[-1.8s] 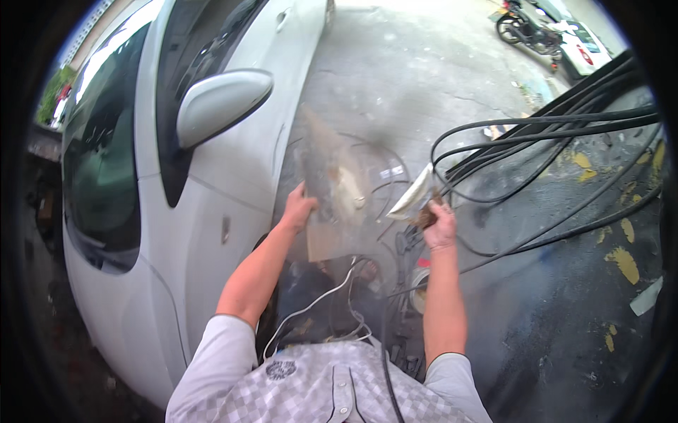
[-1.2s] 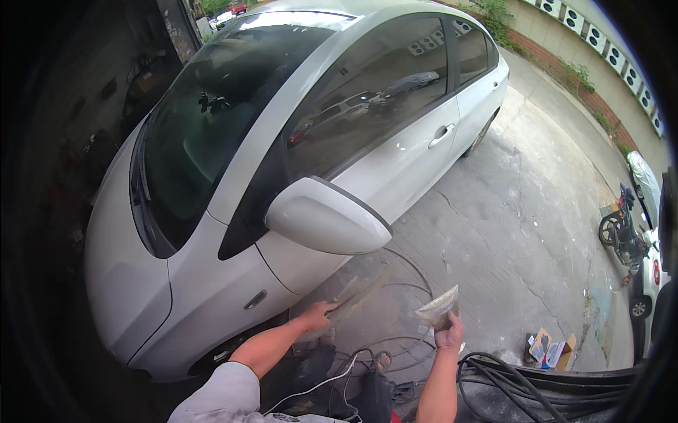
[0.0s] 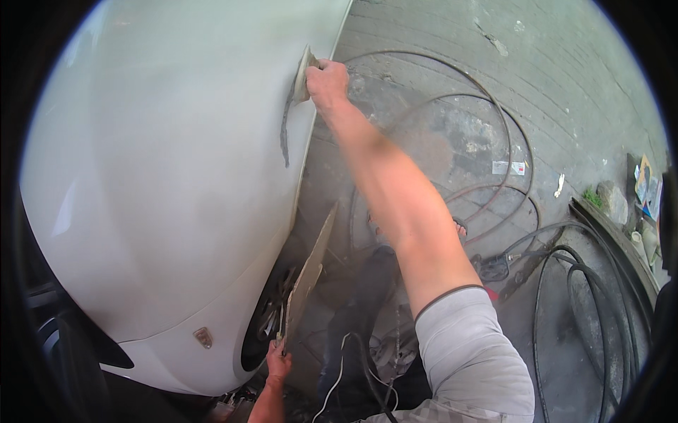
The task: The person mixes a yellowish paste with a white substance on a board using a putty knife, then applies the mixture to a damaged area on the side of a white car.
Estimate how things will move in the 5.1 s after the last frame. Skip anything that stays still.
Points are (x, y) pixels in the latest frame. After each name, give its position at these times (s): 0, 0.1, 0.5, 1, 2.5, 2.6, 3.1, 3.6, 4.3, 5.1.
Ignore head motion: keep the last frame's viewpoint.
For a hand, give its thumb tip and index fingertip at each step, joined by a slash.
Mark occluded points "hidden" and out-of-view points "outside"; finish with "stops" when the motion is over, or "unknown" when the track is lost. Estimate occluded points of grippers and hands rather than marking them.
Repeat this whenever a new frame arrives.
brown mixing board: (307, 277) (307, 278) (305, 282) (308, 282) (304, 295) (303, 296) (304, 295) (311, 282) stops
wide putty knife: (304, 76) (308, 82) (290, 126) (292, 108) (300, 179) (308, 165) (295, 189) (300, 107) (318, 58) (338, 82)
left hand: (288, 354)/(287, 337) (289, 355)/(288, 341) (293, 355)/(291, 346) (296, 357)/(294, 345) stops
right hand: (318, 74)/(314, 73) (315, 83)/(311, 84) (298, 134)/(296, 131) (307, 115)/(305, 116) (307, 189)/(304, 178) (312, 175)/(311, 163) (310, 180)/(306, 176) (314, 88)/(311, 89) (323, 59)/(323, 69) (354, 79)/(351, 77)

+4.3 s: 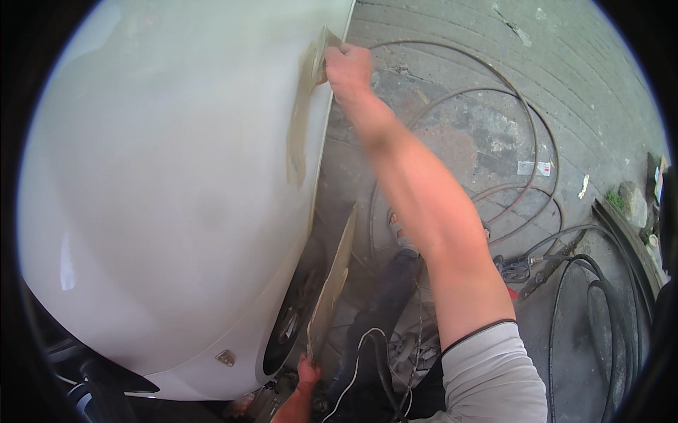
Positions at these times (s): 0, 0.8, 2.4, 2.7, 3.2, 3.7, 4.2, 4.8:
brown mixing board: (332, 286) (333, 286) (310, 290) (311, 288) (366, 256) (336, 266) (334, 280) (328, 279)
wide putty knife: (325, 53) (351, 78) (377, 280) (378, 298) (401, 285) (419, 119) (325, 42) (314, 53)
left hand: (321, 362)/(318, 351) (321, 364)/(318, 353) (296, 363)/(295, 351) (290, 373)/(287, 356) (329, 364)/(331, 342) (303, 352)/(300, 338) (311, 356)/(308, 349) (302, 352)/(300, 343)
right hand: (331, 54)/(332, 65) (369, 74)/(365, 71) (385, 284)/(382, 273) (388, 305)/(384, 293) (406, 300)/(403, 287) (443, 132)/(434, 112) (348, 49)/(336, 39) (327, 74)/(323, 57)

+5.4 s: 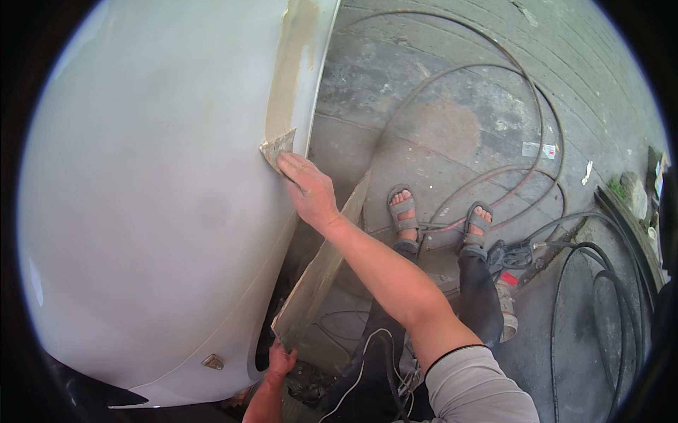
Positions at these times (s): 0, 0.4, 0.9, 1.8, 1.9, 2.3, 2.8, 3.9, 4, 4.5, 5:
brown mixing board: (316, 277) (321, 271) (326, 266) (320, 273) (318, 274) (317, 276) (318, 275) (330, 264) (330, 264) (326, 265) (323, 265)
wide putty knife: (279, 149) (334, 100) (330, 30) (276, 151) (274, 174) (312, 170) (310, 157) (334, 23) (330, 18) (363, 11) (345, 112)
right hand: (290, 177)/(281, 158) (346, 104)/(340, 91) (346, 19)/(338, 15) (298, 169)/(281, 158) (298, 194)/(281, 185) (321, 169)/(317, 154) (318, 155)/(316, 142) (341, 10)/(337, 1) (337, 5)/outside (383, 10)/outside (358, 109)/(354, 97)

